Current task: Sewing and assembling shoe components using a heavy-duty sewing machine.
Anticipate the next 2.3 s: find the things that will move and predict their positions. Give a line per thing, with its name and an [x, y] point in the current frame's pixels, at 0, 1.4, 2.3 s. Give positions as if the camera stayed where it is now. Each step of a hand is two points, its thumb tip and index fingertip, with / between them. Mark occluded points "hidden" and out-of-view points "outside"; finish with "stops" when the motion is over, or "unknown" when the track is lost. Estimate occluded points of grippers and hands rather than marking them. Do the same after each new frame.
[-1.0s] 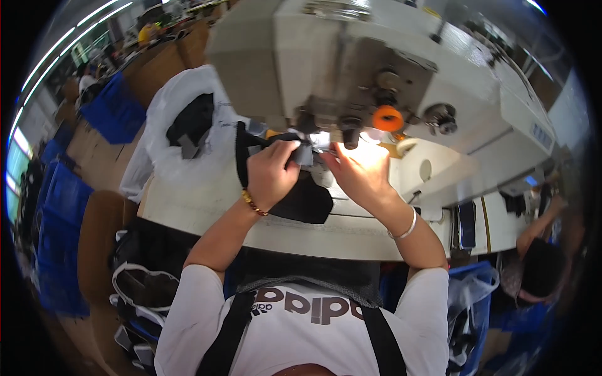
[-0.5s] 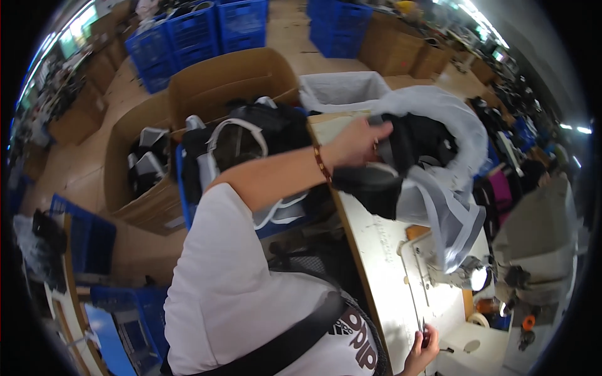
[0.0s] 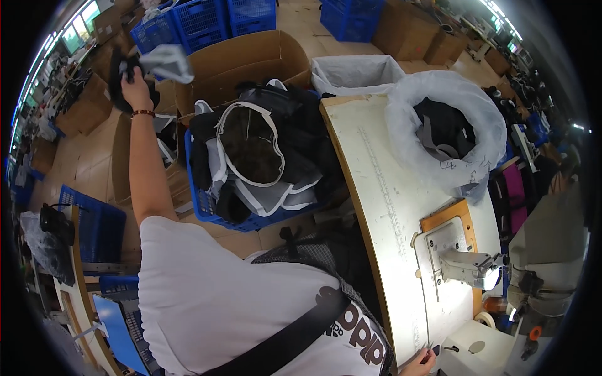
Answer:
black shoe upper with white stitched rim: [254, 146] [342, 192] [416, 277]
left hand: [136, 65]/[131, 73] [340, 151]/[387, 184] [475, 233]/[471, 261]
right hand: [426, 347]/[427, 350] [369, 263]/[379, 250] [428, 326]/[444, 318]

